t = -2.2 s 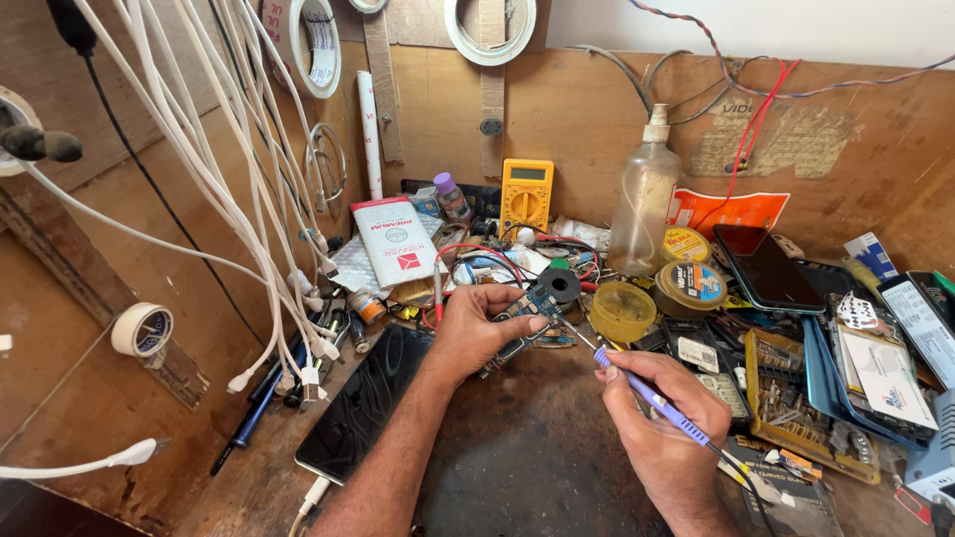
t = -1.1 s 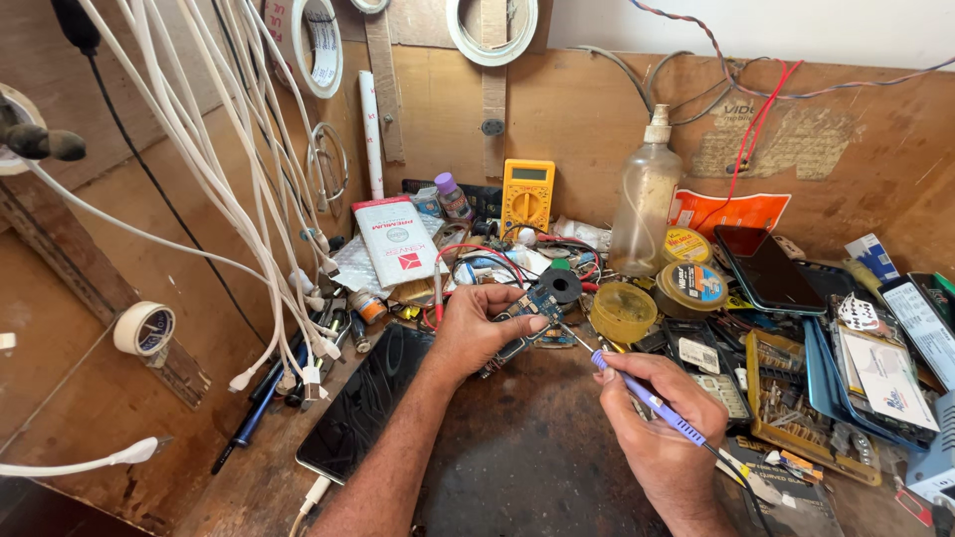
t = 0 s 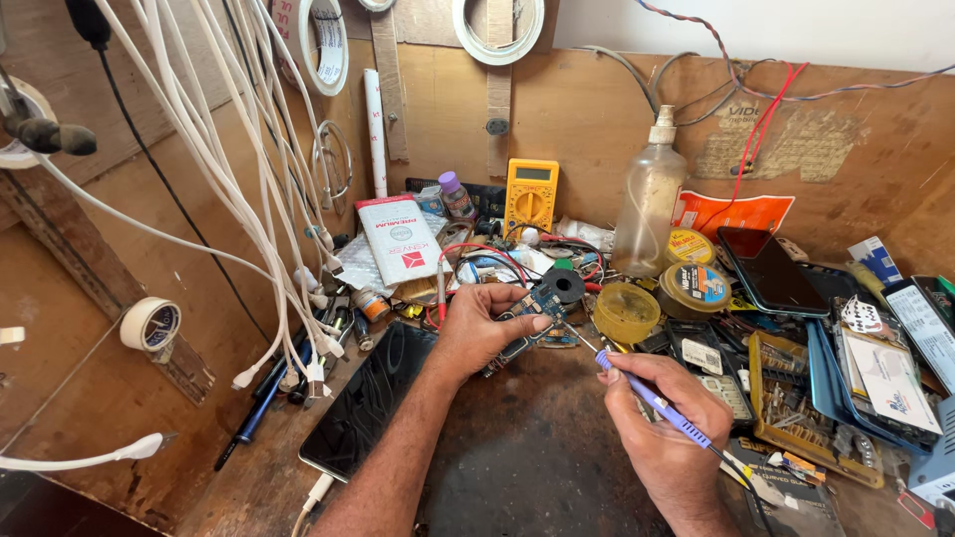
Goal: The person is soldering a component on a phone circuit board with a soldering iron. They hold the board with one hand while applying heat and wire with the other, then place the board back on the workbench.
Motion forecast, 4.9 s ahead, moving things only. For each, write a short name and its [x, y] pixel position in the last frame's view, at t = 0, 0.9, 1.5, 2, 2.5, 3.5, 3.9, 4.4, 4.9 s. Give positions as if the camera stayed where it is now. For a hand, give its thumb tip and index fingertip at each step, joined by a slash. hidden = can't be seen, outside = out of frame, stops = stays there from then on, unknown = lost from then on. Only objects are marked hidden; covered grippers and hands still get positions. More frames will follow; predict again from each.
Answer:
purple soldering iron: [645, 392] [638, 391] [677, 383] [645, 392] [642, 391] [655, 389] [658, 388] [676, 393] [657, 386]
phone circuit board: [524, 327] [524, 327] [524, 325] [522, 326] [523, 327] [522, 326] [517, 337] [525, 350] [542, 369]
left hand: [545, 325]/[542, 305] [545, 327]/[542, 306] [544, 324]/[541, 304] [543, 325]/[541, 303] [544, 326]/[540, 305] [542, 323]/[541, 304] [527, 316]/[531, 309] [507, 328]/[501, 299] [516, 357]/[514, 316]
right hand: [614, 378]/[615, 356] [607, 376]/[609, 357] [648, 362]/[646, 344] [615, 375]/[617, 353] [613, 377]/[613, 353] [623, 372]/[626, 350] [629, 368]/[632, 348] [649, 367]/[648, 349] [629, 369]/[627, 346]

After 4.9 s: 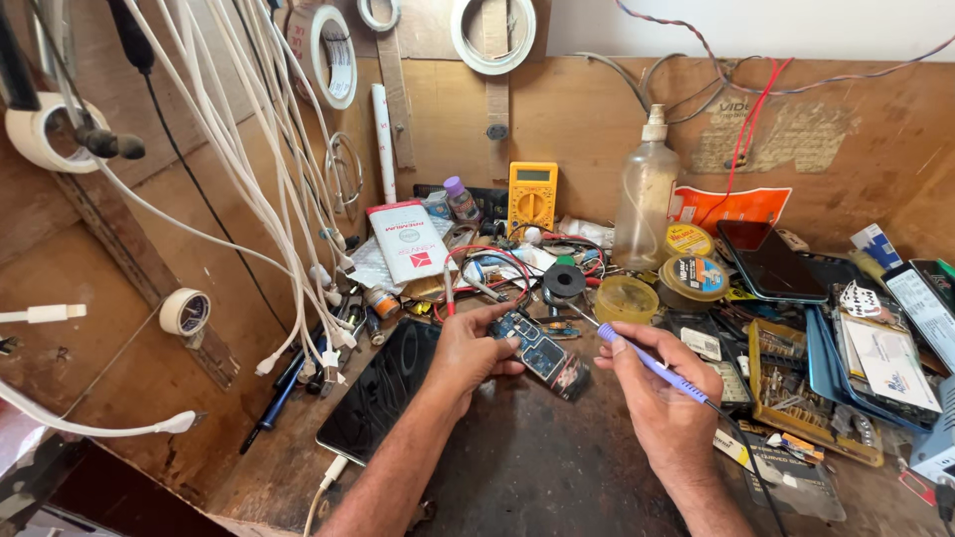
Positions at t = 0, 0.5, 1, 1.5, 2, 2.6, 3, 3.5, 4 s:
purple soldering iron: [645, 359] [639, 356] [644, 352] [641, 361] [634, 362] [630, 366] stops
phone circuit board: [542, 354] [536, 370] [530, 377] [530, 380] stops
left hand: [516, 342]/[514, 305] [525, 340]/[521, 313] [527, 348]/[528, 322] [531, 336]/[524, 331] [539, 340]/[525, 333] stops
right hand: [618, 345]/[616, 324] [609, 348]/[612, 324] [612, 341]/[611, 324] [609, 350]/[609, 350] [603, 353]/[602, 352] [598, 358]/[598, 355] [594, 361]/[593, 357] unknown

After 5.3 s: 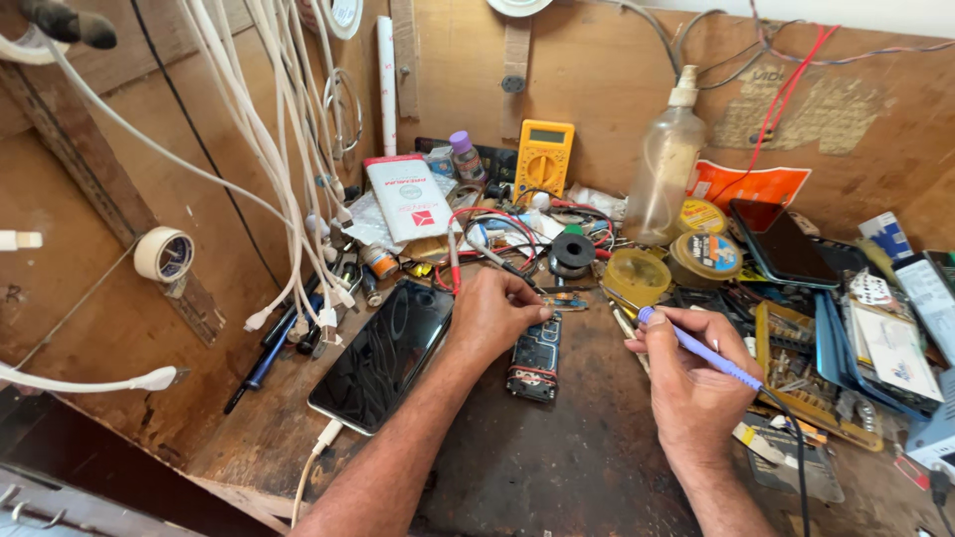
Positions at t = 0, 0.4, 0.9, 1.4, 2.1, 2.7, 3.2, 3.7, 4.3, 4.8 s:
purple soldering iron: [688, 343] [718, 337] [716, 331] [774, 334] [775, 327] [814, 336] [828, 347] [822, 344] [811, 341] [805, 336]
phone circuit board: [534, 357] [548, 337] [552, 358] [573, 368] stops
round yellow flux container: [636, 279] [636, 279] [636, 279] [636, 279] [588, 225] [614, 220] [582, 229] stops
left hand: [546, 314]/[533, 304] [572, 370]/[526, 308] [564, 402]/[532, 352] [620, 300]/[605, 252] [610, 251]/[573, 202] [653, 212]/[646, 208] [616, 287]/[623, 282] [661, 320]/[658, 312] [661, 329]/[659, 290] [663, 292]/[657, 292]
right hand: [659, 318]/[660, 315] [692, 304]/[695, 296] [694, 302]/[695, 293] [767, 302]/[776, 281] [766, 297]/[769, 281] [816, 306]/[817, 286] [837, 316]/[832, 301] [826, 314]/[824, 297] [817, 311]/[812, 294] [804, 306]/[796, 291]

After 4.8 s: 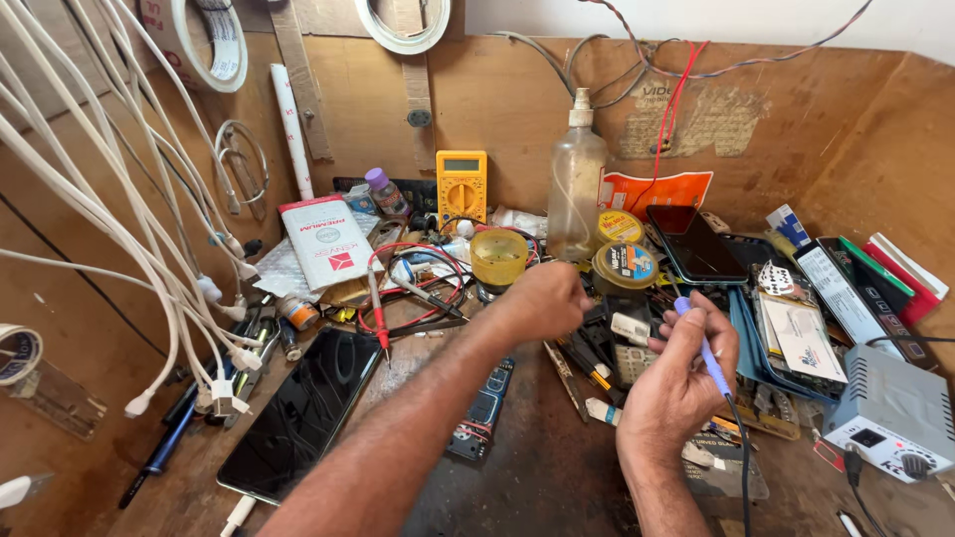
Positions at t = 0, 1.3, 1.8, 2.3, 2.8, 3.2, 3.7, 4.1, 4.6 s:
purple soldering iron: [701, 343] [694, 342] [688, 339] [613, 333] [602, 335] [597, 338] [600, 340] [574, 351] [578, 353]
phone circuit board: [482, 407] [482, 407] [482, 407] [482, 407] [482, 407] [482, 407] [482, 407] [466, 391] [448, 373]
left hand: [583, 309]/[579, 309] [582, 328]/[585, 319] [572, 302]/[562, 300] [549, 304]/[551, 315] [531, 308]/[532, 312] [520, 305]/[520, 315] [492, 312]/[491, 322] [506, 329]/[505, 336] [464, 386]/[438, 345]
right hand: [696, 315]/[690, 299] [688, 314]/[683, 298] [681, 313]/[676, 297] [566, 321]/[577, 302] [549, 335]/[566, 314] [544, 342]/[561, 323] [547, 342]/[567, 329] [527, 357]/[545, 347] [531, 357]/[549, 345]

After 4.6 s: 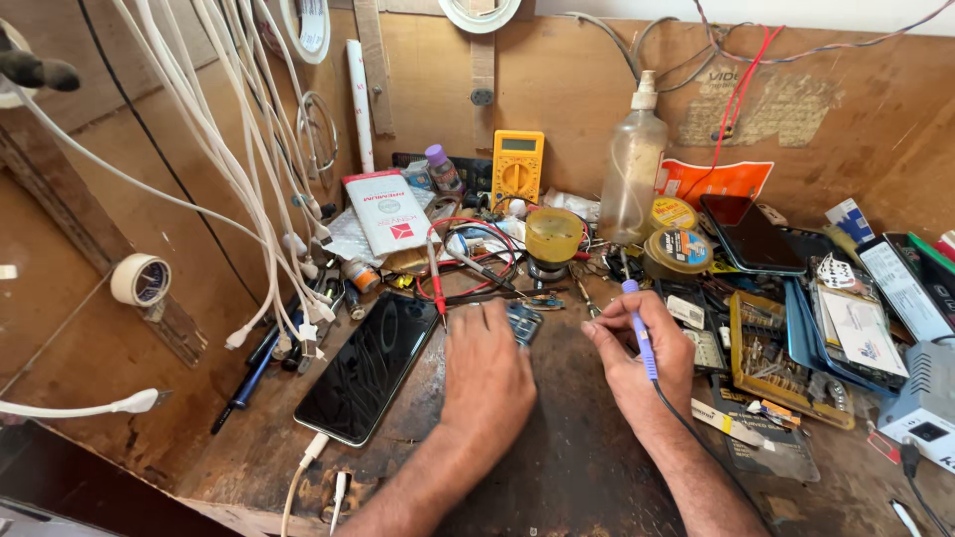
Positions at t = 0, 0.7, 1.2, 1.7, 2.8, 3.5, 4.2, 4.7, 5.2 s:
purple soldering iron: [637, 325] [635, 321] [656, 358] [643, 357] [678, 352] [710, 341] [629, 344] [618, 349] [612, 351]
phone circuit board: [519, 328] [473, 338] [468, 351] [463, 350] [459, 355] [475, 344] [492, 333] [493, 343] [492, 346]
left hand: [523, 349]/[501, 308] [550, 332]/[550, 329] [538, 345]/[535, 345] [540, 341]/[536, 342] [542, 341]/[535, 344] [541, 331]/[538, 305] [508, 356]/[488, 308] [522, 305]/[513, 302] [524, 307]/[513, 306]
right hand: [589, 326]/[608, 316] [587, 326]/[605, 310] [631, 336]/[626, 312] [609, 350]/[606, 336] [642, 330]/[636, 328] [687, 315]/[667, 310] [590, 333]/[585, 322] [580, 341]/[577, 329] [571, 345]/[571, 328]

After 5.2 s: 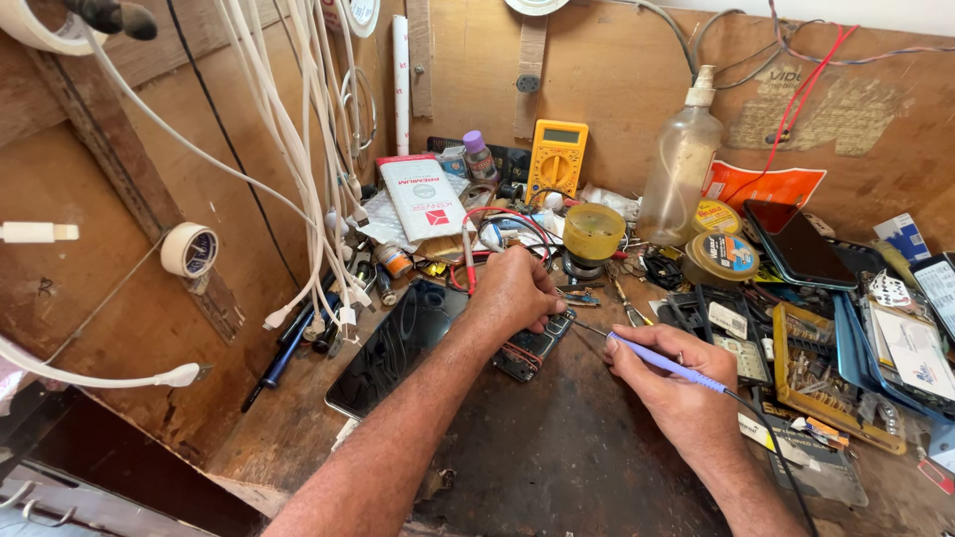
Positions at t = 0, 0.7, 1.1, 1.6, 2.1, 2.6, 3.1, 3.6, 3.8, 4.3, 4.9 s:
left hand: [562, 306]/[549, 304] [561, 307]/[551, 306] [561, 310]/[552, 305] [562, 309]/[552, 304] [558, 310]/[550, 304] [558, 310]/[551, 305] [558, 310]/[550, 305] [559, 311]/[549, 305] [559, 310]/[547, 305] [558, 313]/[547, 308] [550, 350]/[531, 314]

